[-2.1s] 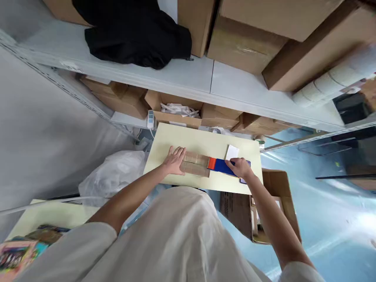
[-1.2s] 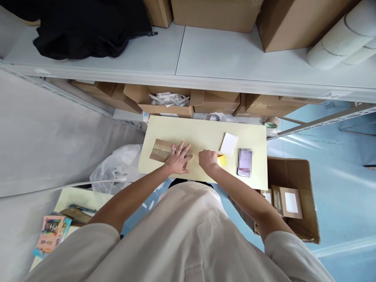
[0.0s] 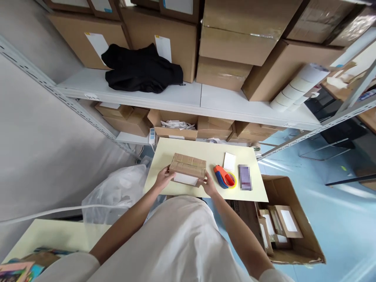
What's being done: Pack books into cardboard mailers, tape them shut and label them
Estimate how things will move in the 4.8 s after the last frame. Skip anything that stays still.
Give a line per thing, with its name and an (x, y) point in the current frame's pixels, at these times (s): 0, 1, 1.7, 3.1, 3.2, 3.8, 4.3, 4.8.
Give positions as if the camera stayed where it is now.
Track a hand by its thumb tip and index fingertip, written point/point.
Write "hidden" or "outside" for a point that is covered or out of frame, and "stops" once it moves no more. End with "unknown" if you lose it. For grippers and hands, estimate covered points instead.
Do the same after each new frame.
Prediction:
small cardboard mailer box: (187, 169) (184, 169) (184, 164) (192, 166) (189, 167) (183, 170) (181, 167) (188, 160)
blue and orange tape dispenser: (224, 177) (224, 177) (225, 175) (214, 191) (211, 192) (201, 192) (201, 190) (204, 163)
left hand: (175, 173)/(173, 167) (171, 169)/(170, 164) (189, 166)/(185, 155) (202, 161)/(199, 161) (200, 163)/(197, 162) (197, 168)/(199, 162) (191, 166)/(188, 163) (196, 156)/(194, 149)
right hand: (199, 178)/(200, 169) (197, 170)/(199, 165) (211, 175)/(214, 169) (218, 183)/(213, 191) (214, 185)/(210, 194) (206, 187)/(200, 194) (207, 181)/(201, 185) (207, 153)/(204, 159)

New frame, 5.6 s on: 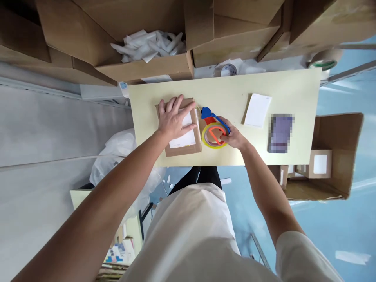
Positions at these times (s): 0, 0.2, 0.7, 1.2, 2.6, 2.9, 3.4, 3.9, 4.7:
small cardboard mailer box: (180, 128) (180, 129) (179, 123) (178, 123) (182, 124) (179, 122) (170, 123) stops
blue and orange tape dispenser: (214, 128) (219, 156) (217, 131) (220, 147) (213, 165) (214, 135) (210, 119) (201, 158) hidden
left hand: (194, 127)/(193, 105) (195, 126)/(193, 105) (189, 121)/(175, 97) (198, 126)/(195, 103) (198, 117)/(190, 93) (181, 116)/(163, 97) (197, 116)/(189, 96) (198, 117)/(190, 97) (180, 134)/(168, 117)
right hand: (218, 140)/(216, 119) (223, 165)/(220, 144) (222, 139)/(222, 123) (225, 158)/(222, 137) (219, 175)/(216, 153) (219, 144)/(218, 124) (216, 128)/(209, 108) (209, 160)/(197, 148) unknown

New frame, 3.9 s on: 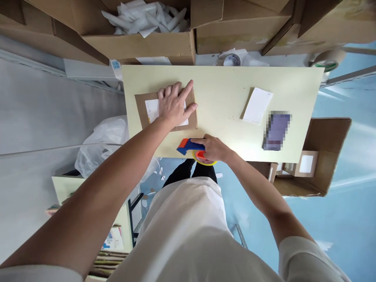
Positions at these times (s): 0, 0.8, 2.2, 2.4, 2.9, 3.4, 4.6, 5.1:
small cardboard mailer box: (166, 110) (168, 112) (177, 116) (178, 117) (189, 138) (193, 127) (191, 126) (198, 124)
left hand: (197, 106)/(191, 83) (177, 123)/(164, 103) unknown

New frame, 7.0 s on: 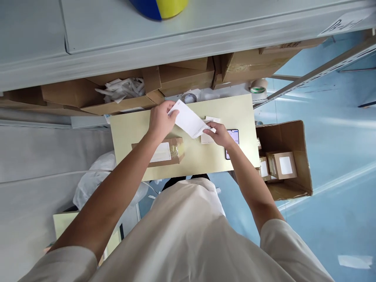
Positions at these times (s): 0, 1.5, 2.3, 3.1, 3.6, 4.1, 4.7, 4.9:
white shipping label: (189, 119) (185, 123) (141, 191) (116, 233) (112, 229) (127, 208) (144, 185) (147, 183)
left hand: (181, 113)/(181, 104) (186, 110)/(184, 111) (128, 211)/(136, 197) (96, 262)/(113, 243) (116, 255)/(127, 243) (138, 228)/(146, 221) (154, 211)/(160, 205) (158, 207)/(163, 206)
right hand: (203, 129)/(202, 130) (208, 143)/(206, 132) (134, 214)/(128, 206) (112, 252)/(110, 243) (121, 251)/(119, 247) (139, 232)/(138, 226) (154, 211)/(153, 205) (158, 207)/(156, 202)

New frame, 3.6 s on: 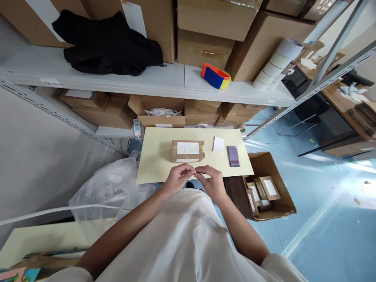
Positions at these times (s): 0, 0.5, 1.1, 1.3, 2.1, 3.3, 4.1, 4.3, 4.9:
white shipping label: (189, 161) (198, 150) (206, 142) (206, 142) (202, 145) (210, 148) (214, 141) (211, 145) (196, 144)
white label backing paper: hidden hidden hidden hidden hidden (190, 153) (164, 113) (159, 105) hidden
left hand: (195, 171)/(194, 175) (207, 158)/(205, 163) (213, 153)/(212, 156) (213, 153)/(213, 157) (210, 156)/(209, 161) (177, 151)/(176, 153) (156, 110)/(157, 111) (157, 103)/(159, 104) (197, 154)/(196, 149)
right hand: (195, 173)/(193, 172) (207, 161)/(204, 161) (212, 154)/(209, 154) (212, 155)/(208, 155) (211, 159)/(208, 158) (223, 145)/(223, 148) (226, 146)/(226, 150) (220, 151)/(221, 153) (201, 143)/(202, 148)

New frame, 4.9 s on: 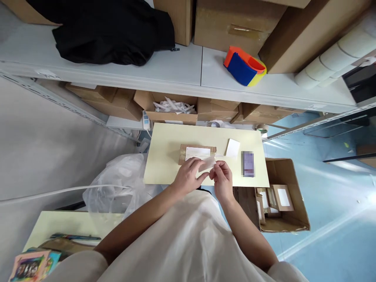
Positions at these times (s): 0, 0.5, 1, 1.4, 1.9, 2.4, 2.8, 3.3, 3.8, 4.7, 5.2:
small cardboard mailer box: (197, 154) (197, 154) (197, 154) (198, 156) (197, 156) (197, 155) (197, 157) (197, 157) (192, 164) (192, 163) (254, 185)
white shipping label: (209, 163) (209, 164) (201, 169) (198, 156) (197, 156) (197, 154) (198, 156) (197, 156) (193, 163) (193, 162) (253, 185)
left hand: (208, 175)/(208, 169) (194, 163)/(192, 166) (189, 168)/(187, 170) (187, 156)/(181, 149) (186, 156)/(180, 149) (196, 163)/(196, 149) (191, 171)/(195, 157) (187, 166)/(187, 154) (180, 171)/(182, 160) (182, 167)/(176, 159) (246, 176)/(238, 165)
right hand: (215, 163)/(215, 167) (227, 169)/(229, 162) (215, 168)/(214, 171) (210, 157)/(213, 152) (209, 157)/(211, 152) (197, 163)/(202, 151) (197, 173)/(201, 159) (202, 176)/(207, 160) (202, 180)/(201, 172) (208, 170)/(209, 165) (268, 202)/(266, 198)

